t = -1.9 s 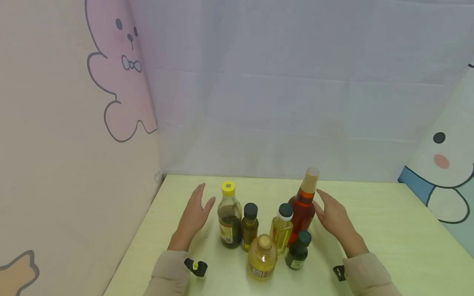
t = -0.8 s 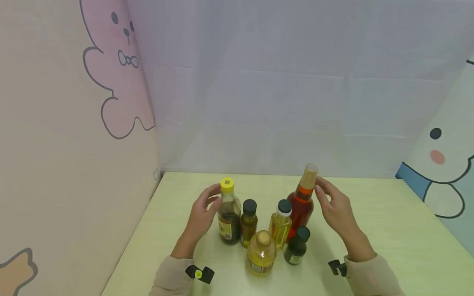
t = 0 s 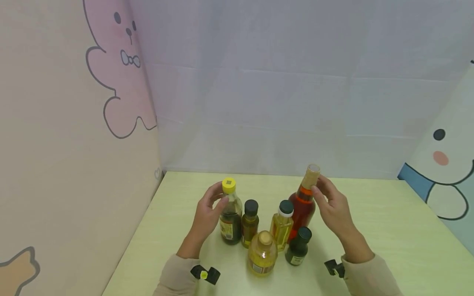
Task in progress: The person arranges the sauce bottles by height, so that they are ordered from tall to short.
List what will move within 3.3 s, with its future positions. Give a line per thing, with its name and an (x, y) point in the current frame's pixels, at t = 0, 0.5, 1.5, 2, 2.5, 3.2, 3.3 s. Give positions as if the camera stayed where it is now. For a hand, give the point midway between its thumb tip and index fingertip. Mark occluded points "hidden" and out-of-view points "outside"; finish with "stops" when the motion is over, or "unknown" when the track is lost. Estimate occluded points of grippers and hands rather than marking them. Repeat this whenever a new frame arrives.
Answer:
tall red bottle with tan cap: (302, 205) (302, 205) (301, 204) (298, 201) (292, 193) (282, 187) (280, 185)
right hand: (312, 181) (309, 181) (306, 178) (301, 174) (297, 164) (286, 155) (284, 154)

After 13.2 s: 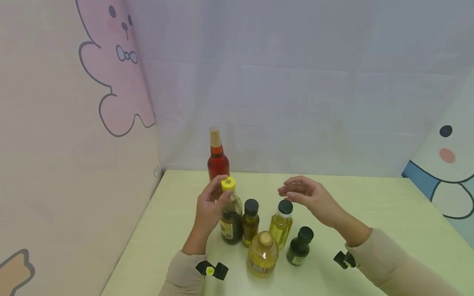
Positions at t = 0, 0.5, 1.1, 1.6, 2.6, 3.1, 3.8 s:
dark sauce bottle with yellow cap: (231, 212) (231, 212) (231, 212) (231, 212) (233, 206) (238, 196) (239, 185)
left hand: (228, 185) (228, 185) (228, 184) (229, 185) (233, 175) (237, 165) (240, 155)
right hand: (285, 191) (285, 199) (283, 206) (282, 208) stops

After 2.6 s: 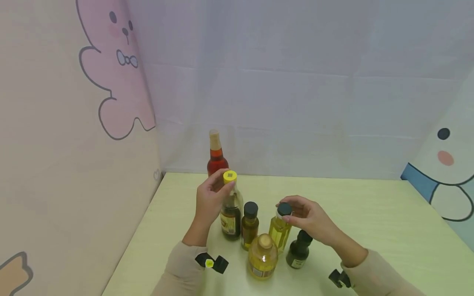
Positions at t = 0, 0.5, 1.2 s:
dark sauce bottle with yellow cap: (231, 208) (236, 198) (237, 187)
left hand: (231, 177) (235, 167) (239, 157)

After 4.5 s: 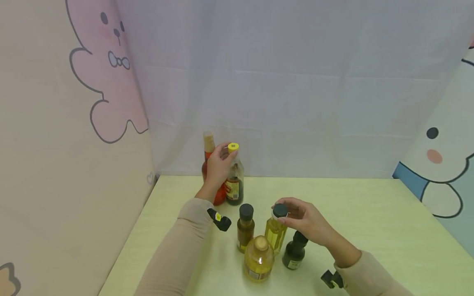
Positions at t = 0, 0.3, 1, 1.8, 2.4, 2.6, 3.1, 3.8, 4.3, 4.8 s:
left hand: (233, 147) (232, 147) (230, 157) (240, 190) (243, 206) (244, 208) (246, 210) stops
right hand: (276, 213) (276, 213) (277, 213) (276, 213) (276, 213) (275, 213) (276, 213) (275, 212) (275, 208) (276, 201)

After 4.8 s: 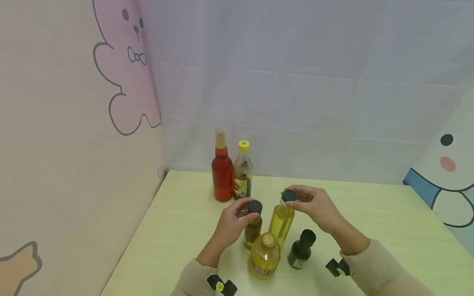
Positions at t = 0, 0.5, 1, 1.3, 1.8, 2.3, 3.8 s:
slim pale yellow oil bottle with dark cap: (282, 220) (281, 213) (280, 208) (280, 202) (278, 195) (275, 189) (267, 179)
right hand: (285, 199) (283, 191) (283, 184) (282, 180) (280, 172) (276, 166) (267, 157)

